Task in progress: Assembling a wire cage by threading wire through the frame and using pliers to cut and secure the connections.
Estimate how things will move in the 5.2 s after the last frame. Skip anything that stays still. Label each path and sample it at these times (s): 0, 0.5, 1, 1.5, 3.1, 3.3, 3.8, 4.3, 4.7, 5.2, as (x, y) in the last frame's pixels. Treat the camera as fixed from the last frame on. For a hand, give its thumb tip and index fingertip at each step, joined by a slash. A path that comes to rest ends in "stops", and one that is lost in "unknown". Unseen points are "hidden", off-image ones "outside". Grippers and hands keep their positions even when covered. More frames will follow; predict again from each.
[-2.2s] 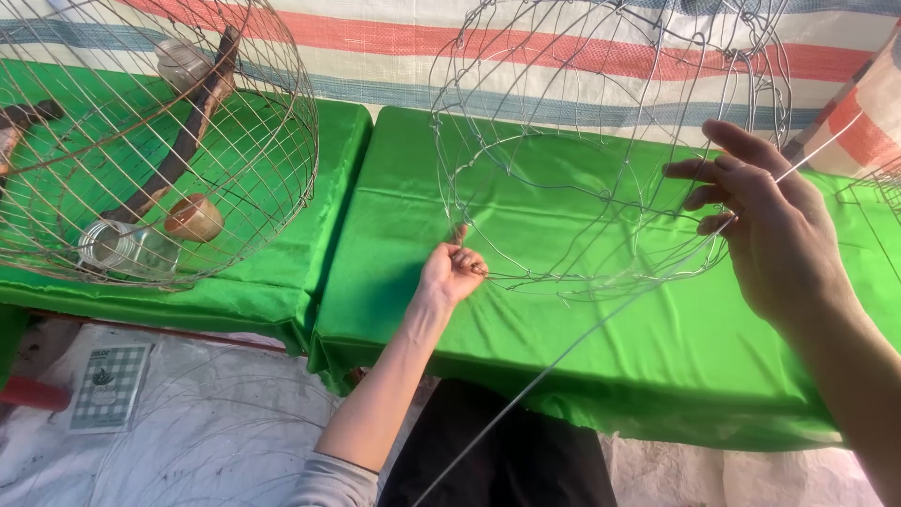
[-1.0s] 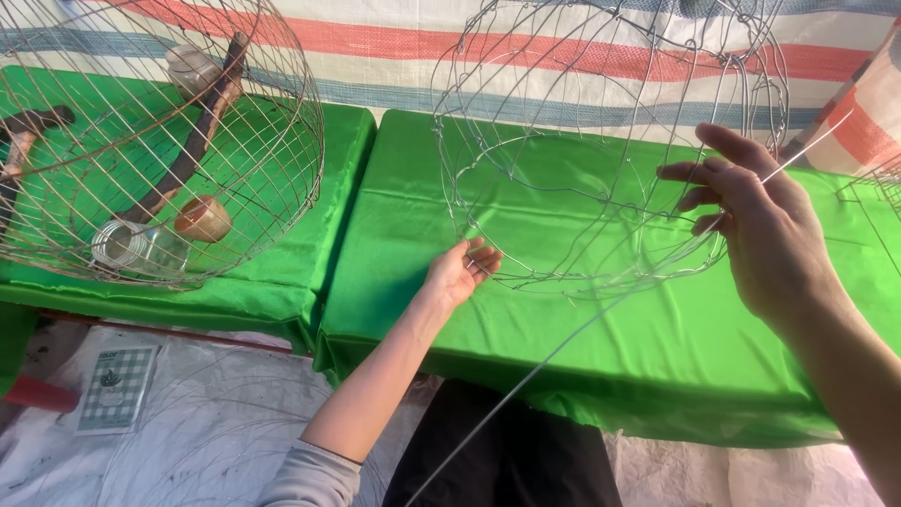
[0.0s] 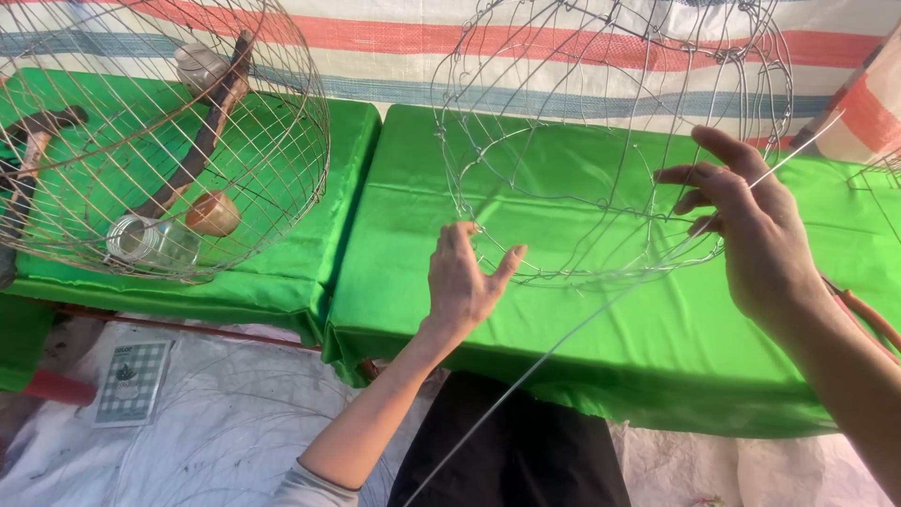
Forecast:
long strand of silver wire: (612, 301) (626, 303) (733, 355) (776, 365) (636, 308) (612, 310) (564, 303) stops
left hand: (520, 251)/(477, 233) (516, 250)/(488, 226) (503, 246)/(491, 231) (493, 253)/(485, 234) (607, 384)/(608, 347) (566, 354)/(595, 351) (477, 261)/(474, 225) (471, 254)/(484, 238) (489, 261)/(488, 241) (483, 244)/(482, 246)
right hand: (706, 173)/(693, 134) (706, 175)/(694, 134) (842, 238)/(800, 221) (889, 235)/(857, 217) (788, 226)/(805, 187) (534, 260)/(519, 233) (477, 262)/(501, 234) (467, 236)/(489, 244) (470, 242)/(482, 226) (465, 240)/(475, 229)

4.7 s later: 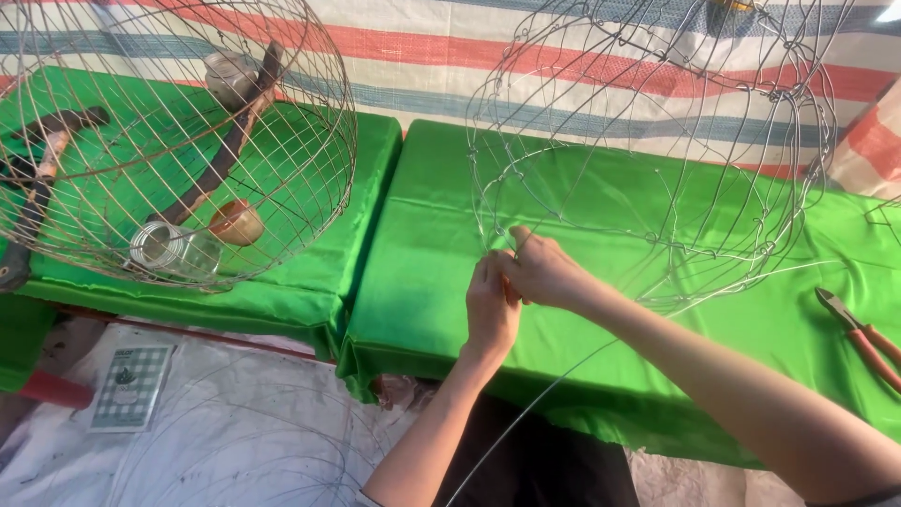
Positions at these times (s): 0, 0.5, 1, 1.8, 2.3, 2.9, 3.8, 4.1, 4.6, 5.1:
left hand: (515, 282)/(517, 262) (516, 266)/(515, 269) (538, 285)/(523, 277) (517, 260)/(531, 281) (523, 258)/(527, 286) (490, 243)/(523, 249) (500, 282)/(512, 269) (500, 288)/(509, 286) (498, 292)/(509, 283) (503, 280)/(510, 258)
right hand: (499, 262)/(508, 246) (494, 261)/(502, 249) (500, 259)/(494, 247) (505, 253)/(489, 252) (507, 253)/(490, 252) (484, 241)/(502, 251) (492, 266)/(506, 251) (506, 266)/(508, 247) (508, 268)/(513, 250) (579, 284)/(556, 240)

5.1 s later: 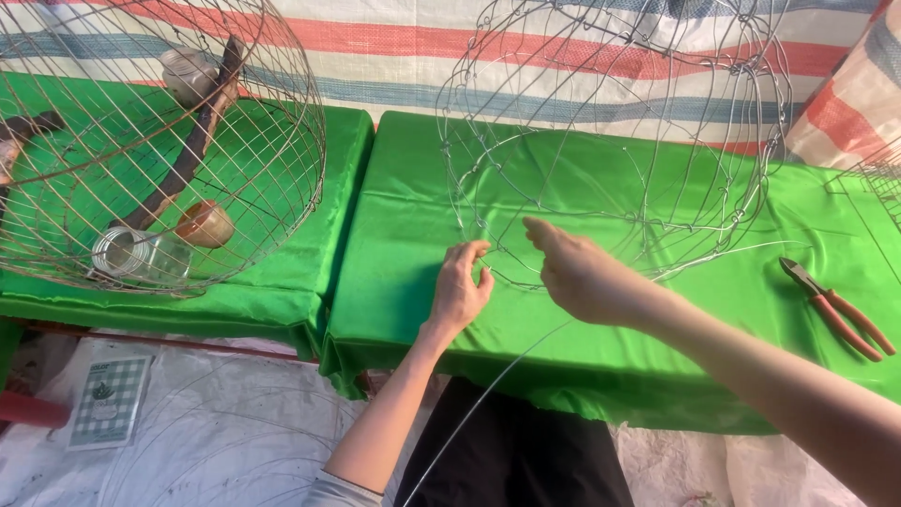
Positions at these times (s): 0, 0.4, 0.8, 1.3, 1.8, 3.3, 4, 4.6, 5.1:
left hand: (483, 269)/(489, 247) (477, 274)/(477, 257) (566, 298)/(552, 269) (563, 287)/(558, 263) (548, 285)/(559, 262) (567, 287)/(572, 272) (565, 285)/(570, 277) (572, 292)/(574, 253) (495, 282)/(492, 269)
right hand: (555, 269)/(531, 226) (584, 303)/(552, 293) (582, 376)/(554, 357) (563, 370)/(535, 351) (561, 370)/(534, 356) (582, 290)/(578, 288) (581, 290)/(579, 289) (575, 297)/(582, 280) (613, 322)/(611, 279)

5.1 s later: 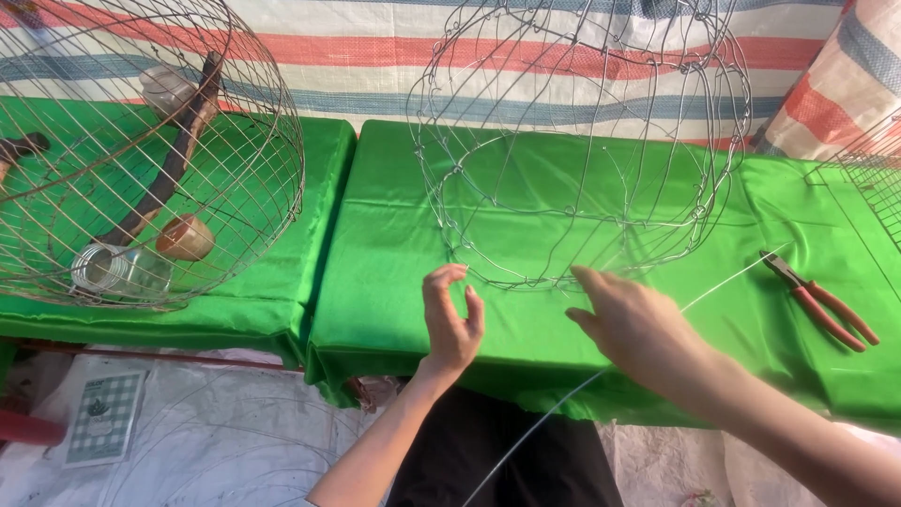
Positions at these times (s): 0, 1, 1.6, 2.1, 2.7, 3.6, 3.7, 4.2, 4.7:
long strand of silver wire: (600, 375) (600, 375) (600, 375) (600, 375) (600, 375) (570, 333) (531, 298) hidden hidden
red-handled cutting pliers: (809, 294) (809, 294) (809, 294) (809, 294) (809, 294) (809, 294) (809, 294) (809, 294) (826, 303)
left hand: (469, 287)/(464, 274) (494, 289)/(475, 269) (475, 288)/(468, 256) (461, 277)/(467, 268) (444, 274)/(451, 273) (456, 405)/(504, 362) (422, 377)/(472, 332) (124, 272)/(111, 248) (169, 175)/(161, 189)
right hand: (583, 323)/(581, 280) (533, 291)/(532, 292) (515, 288)/(531, 291) (537, 285)/(545, 298) (567, 331)/(541, 314) (775, 246)/(751, 236) (802, 223)/(780, 211) (847, 222)/(840, 209) (806, 306)/(826, 301)

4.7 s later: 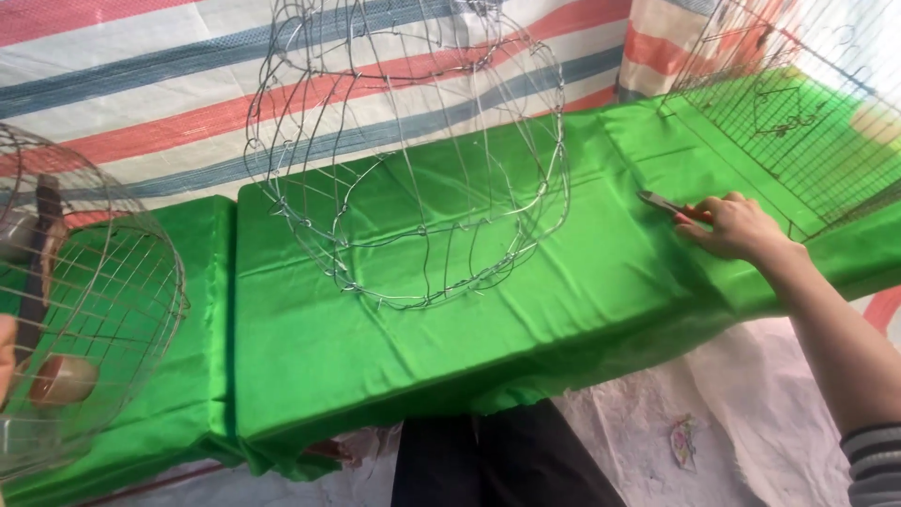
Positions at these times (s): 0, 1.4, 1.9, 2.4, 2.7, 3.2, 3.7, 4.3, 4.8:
silver wire cage frame: (408, 152) (408, 152) (408, 152) (408, 152) (409, 151) (420, 142) (423, 137) stops
long strand of silver wire: hidden (148, 327) (140, 353) stops
red-handled cutting pliers: (687, 217) hidden (448, 363) (437, 352) (438, 358) (433, 354) (421, 334) (421, 318) (425, 314)
left hand: (21, 315)/(15, 333) (179, 344)/(182, 301) (257, 327)/(250, 302) (354, 298)/(345, 276) (352, 288)/(353, 283) (356, 276)/(358, 274) (355, 260)/(355, 268) stops

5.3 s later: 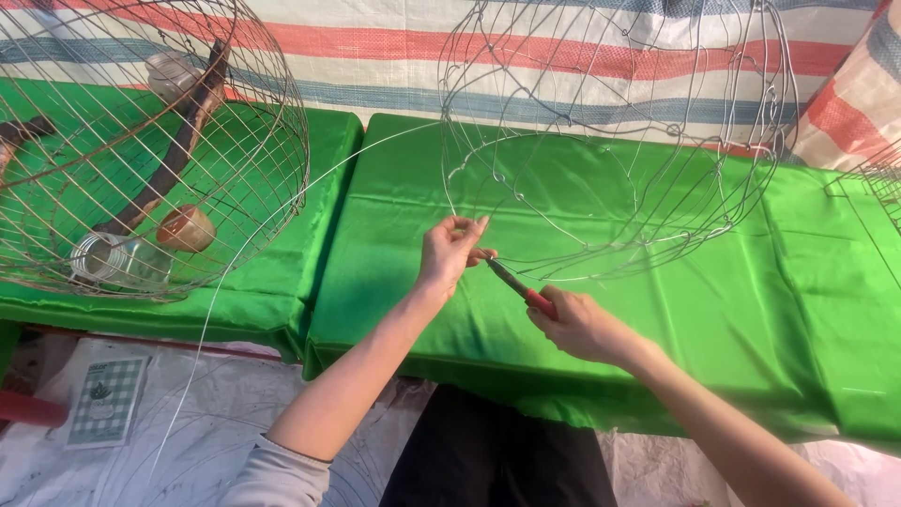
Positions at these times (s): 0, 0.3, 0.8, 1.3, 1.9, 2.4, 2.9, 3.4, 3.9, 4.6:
red-handled cutting pliers: (535, 299) (539, 298) (539, 294) (537, 297) (550, 353) (620, 352) (602, 339) (598, 335) (607, 320) (613, 315)
right hand: (536, 318)/(543, 317) (538, 315)/(544, 313) (540, 303)/(549, 304) (534, 301)/(556, 302) (543, 352)/(535, 372) (613, 343)/(597, 356) (602, 326)/(575, 338) (596, 323)/(575, 337) (606, 304)/(582, 319) (614, 306)/(586, 310)

